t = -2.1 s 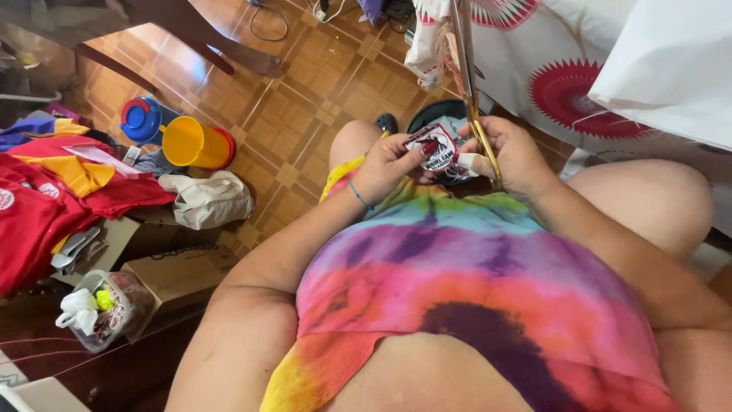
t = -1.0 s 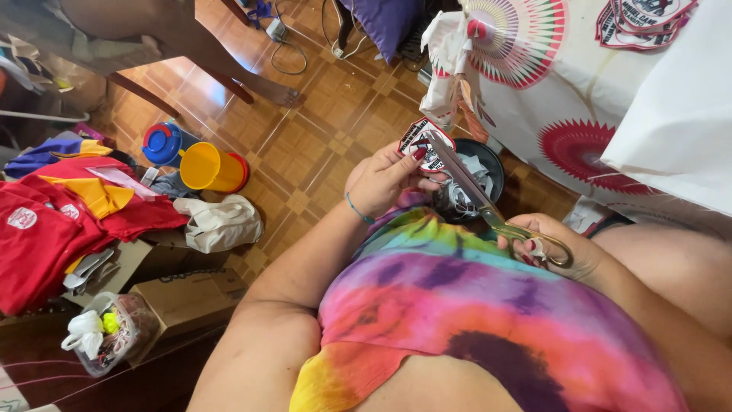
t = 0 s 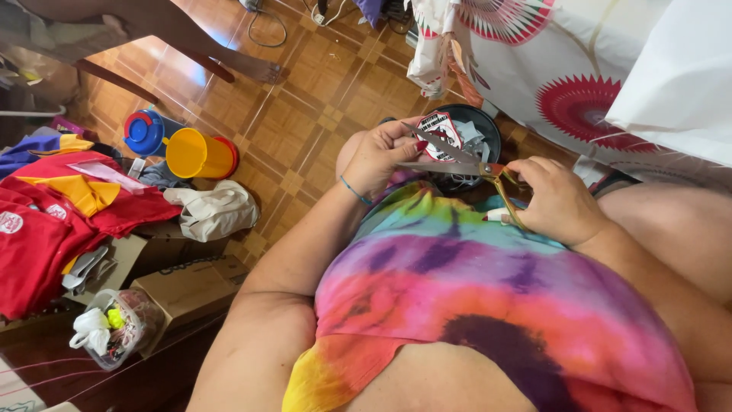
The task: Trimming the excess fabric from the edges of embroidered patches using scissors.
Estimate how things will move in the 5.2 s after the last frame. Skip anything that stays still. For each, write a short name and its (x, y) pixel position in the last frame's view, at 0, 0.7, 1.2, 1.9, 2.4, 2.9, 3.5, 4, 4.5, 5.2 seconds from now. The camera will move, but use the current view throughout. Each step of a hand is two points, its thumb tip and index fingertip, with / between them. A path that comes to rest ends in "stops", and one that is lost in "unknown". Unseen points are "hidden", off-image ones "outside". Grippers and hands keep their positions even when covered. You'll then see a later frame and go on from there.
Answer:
large gold-handled scissors: (480, 169) (483, 170) (485, 170) (485, 183) (486, 184) (489, 183) (487, 158) (489, 156) (487, 161) (493, 163)
red-bordered embroidered patch: (438, 136) (433, 134) (430, 131) (396, 126) (394, 124) (428, 140) (436, 143) (435, 147) (434, 150) (408, 128)
left hand: (423, 144)/(430, 123) (419, 146)/(423, 125) (414, 147)/(419, 126) (384, 119)/(387, 120) (389, 124)/(399, 114) (422, 145)/(434, 130) (425, 151)/(439, 141) (425, 153)/(435, 142) (426, 154)/(433, 154) (400, 132)/(406, 118)
right hand: (491, 221)/(508, 173) (496, 212)/(510, 175) (496, 214)/(508, 182) (504, 220)/(491, 209) (508, 222)/(492, 212) (524, 210)/(493, 213) (489, 209)/(518, 157) (505, 195)/(519, 154) (494, 199)/(508, 165) (505, 206)/(516, 182)

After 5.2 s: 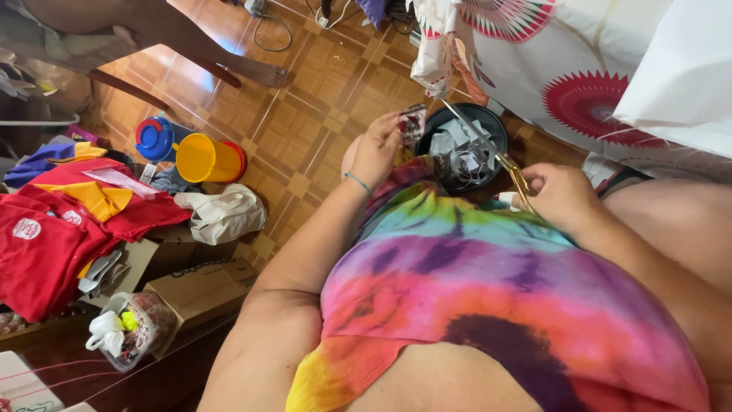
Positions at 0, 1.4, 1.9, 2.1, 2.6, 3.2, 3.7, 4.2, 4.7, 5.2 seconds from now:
large gold-handled scissors: (499, 158) (499, 158) (496, 172) (489, 175) (493, 180) (486, 181) (486, 181) (485, 175) (488, 152) (490, 155)
red-bordered embroidered patch: (412, 125) (411, 122) (412, 122) (421, 124) (428, 124) (433, 121) (437, 122) (448, 125) (459, 149) (462, 152)
left hand: (404, 129)/(409, 115) (397, 122)/(413, 120) (399, 121)/(416, 117) (409, 124)/(420, 100) (418, 126)/(424, 105) (423, 132)/(427, 107) (426, 133)/(431, 110) (434, 135)/(439, 110) (448, 154)/(453, 135) (451, 155)/(458, 145)
right hand: (512, 201)/(522, 176) (517, 206)/(521, 162) (514, 213)/(504, 189) (509, 211)/(497, 199) (539, 209)/(503, 210) (525, 210)/(498, 212) (530, 207)/(499, 210) (510, 204)/(502, 207) (495, 203)/(513, 159) (493, 202)/(512, 161)

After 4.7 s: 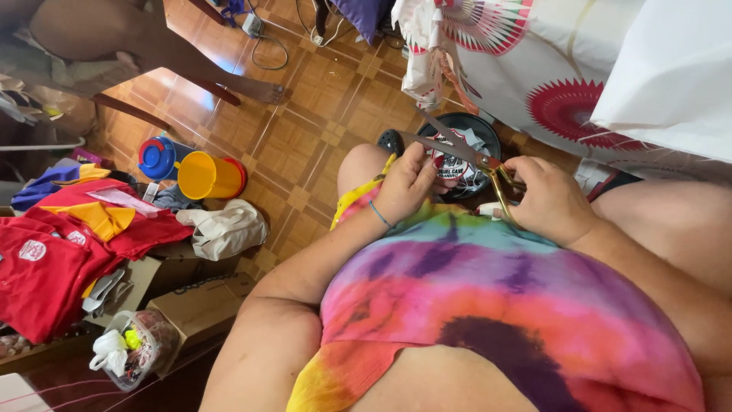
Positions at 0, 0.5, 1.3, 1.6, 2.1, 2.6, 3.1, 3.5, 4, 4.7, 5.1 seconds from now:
large gold-handled scissors: (478, 160) (480, 163) (479, 162) (478, 160) (479, 160) (499, 154) (485, 187) (476, 195) (494, 165) (474, 176) (477, 167)
red-bordered embroidered patch: (450, 158) (452, 161) (451, 159) (449, 160) (448, 159) (424, 141) (405, 131) (398, 124) (398, 128) outside outside
left hand: (439, 163)/(443, 146) (441, 165)/(448, 154) (438, 161)/(446, 150) (436, 159)/(444, 147) (434, 160)/(443, 149) (413, 147)/(423, 137) (389, 135)/(400, 131) (379, 132)/(391, 124) (380, 132)/(391, 125) outside outside
right hand: (487, 210)/(502, 166) (485, 209)/(501, 168) (484, 206)/(503, 170) (483, 203)/(504, 168) (486, 202)/(503, 169) (508, 193)/(512, 182) (512, 223)/(493, 210) (504, 223)/(490, 218) (514, 190)/(495, 191) (494, 204)/(503, 196) (491, 208)/(511, 194)

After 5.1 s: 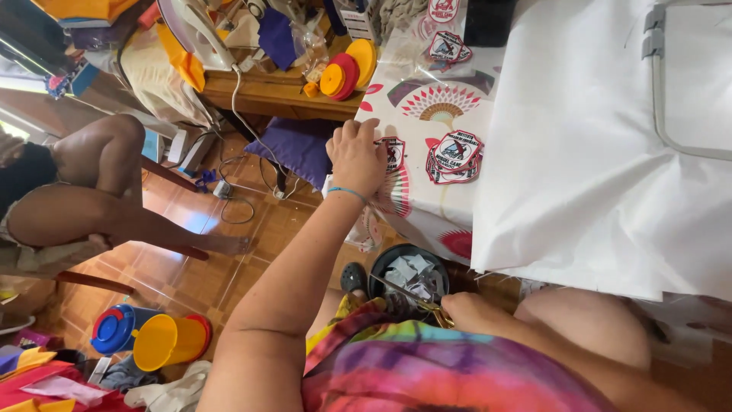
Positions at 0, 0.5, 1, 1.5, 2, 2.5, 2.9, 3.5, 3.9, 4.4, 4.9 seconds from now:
large gold-handled scissors: (417, 300) (418, 300) (415, 301) (412, 300) (415, 301) (417, 301) (416, 300) (418, 303) (415, 293) (412, 281) (401, 296)
red-bordered embroidered patch: (457, 150) (456, 143) (444, 135) (395, 143) hidden hidden hidden hidden hidden hidden hidden
red-bordered embroidered patch: hidden hidden hidden (451, 153) (450, 154) (396, 139) (393, 145) stops
red-bordered embroidered patch: hidden hidden hidden (453, 171) (453, 171) (453, 171) (455, 165) (433, 157) (311, 222) (336, 237) (351, 246)
left hand: (383, 147)/(376, 124) (460, 163)/(441, 133) (426, 135)/(427, 137) (393, 143)/(382, 119) (449, 165)/(448, 136) (383, 136)/(379, 135) (459, 174)/(425, 157) (432, 162)/(421, 158) (306, 230)/(301, 225) (336, 245)/(330, 233) (345, 252)/(348, 243)
right hand: (438, 337)/(453, 319) (443, 328)/(453, 318) (439, 316)/(443, 314) (439, 309)/(441, 317) (439, 305)/(440, 318) (440, 310)/(445, 316) (438, 309)/(443, 316) (433, 330)/(445, 318) (433, 329)/(435, 310) (426, 315)/(418, 295) (423, 320)/(419, 314)

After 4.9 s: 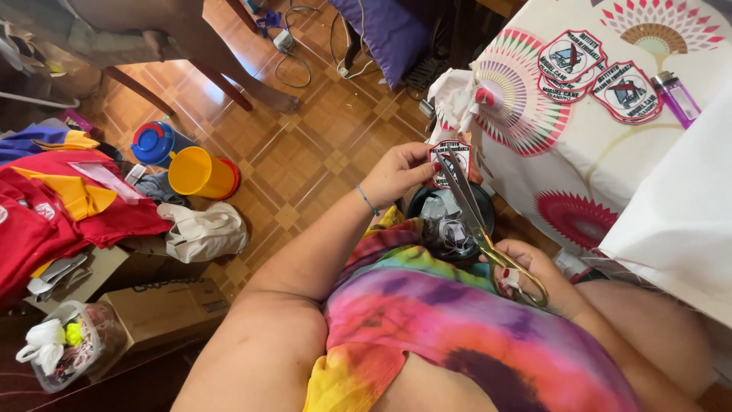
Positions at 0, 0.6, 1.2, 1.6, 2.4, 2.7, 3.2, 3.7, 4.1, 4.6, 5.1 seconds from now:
large gold-handled scissors: (483, 238) (485, 238) (486, 241) (490, 234) (494, 218) (493, 216) (490, 215) (493, 221) (478, 250) stops
red-bordered embroidered patch: (451, 164) (451, 164) (464, 174) (471, 178) (474, 200) (473, 201) (468, 199) (441, 174) (466, 65) hidden hidden
left hand: (442, 167)/(449, 158) (442, 168)/(449, 157) (453, 176)/(460, 169) (459, 182)/(465, 172) (468, 209)/(467, 207) (465, 209)/(461, 206) (457, 205)/(452, 202) (432, 181)/(434, 168) (452, 56)/(452, 62) (592, 82)/(631, 26) (627, 85)/(622, 53)
right hand: (501, 272)/(492, 262) (508, 267)/(494, 261) (512, 269)/(491, 265) (501, 279)/(494, 257) (493, 264)/(514, 228) (492, 261)/(513, 230) (486, 258)/(512, 231) (492, 267)/(509, 238) (485, 270)/(484, 272) (482, 271)/(487, 270) (479, 275)/(488, 272)

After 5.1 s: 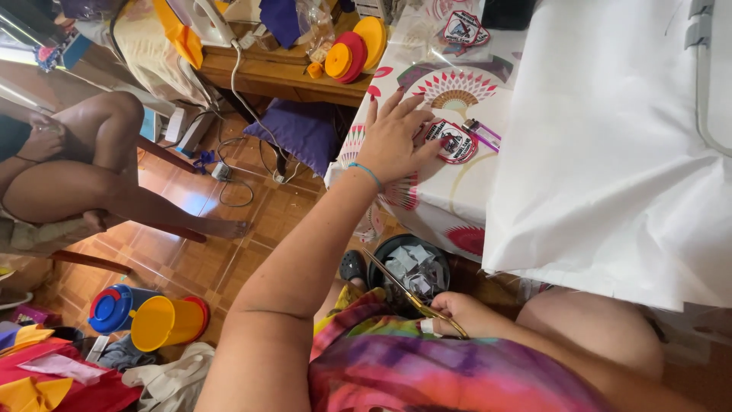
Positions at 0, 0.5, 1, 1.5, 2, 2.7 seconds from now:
red-bordered embroidered patch: (453, 142) (457, 140) (418, 117) hidden hidden hidden
red-bordered embroidered patch: hidden hidden (458, 145) (458, 145) (431, 112) (397, 129)
left hand: (441, 142)/(431, 120) (438, 133)/(443, 126) (395, 103)/(416, 89) (458, 144)/(435, 112) (420, 99)/(423, 97) (289, 232)/(296, 228)
right hand: (421, 328)/(430, 322) (422, 327)/(431, 319) (426, 324)/(432, 319) (424, 326)/(431, 319) (424, 326)/(430, 319) (434, 325)/(426, 305)

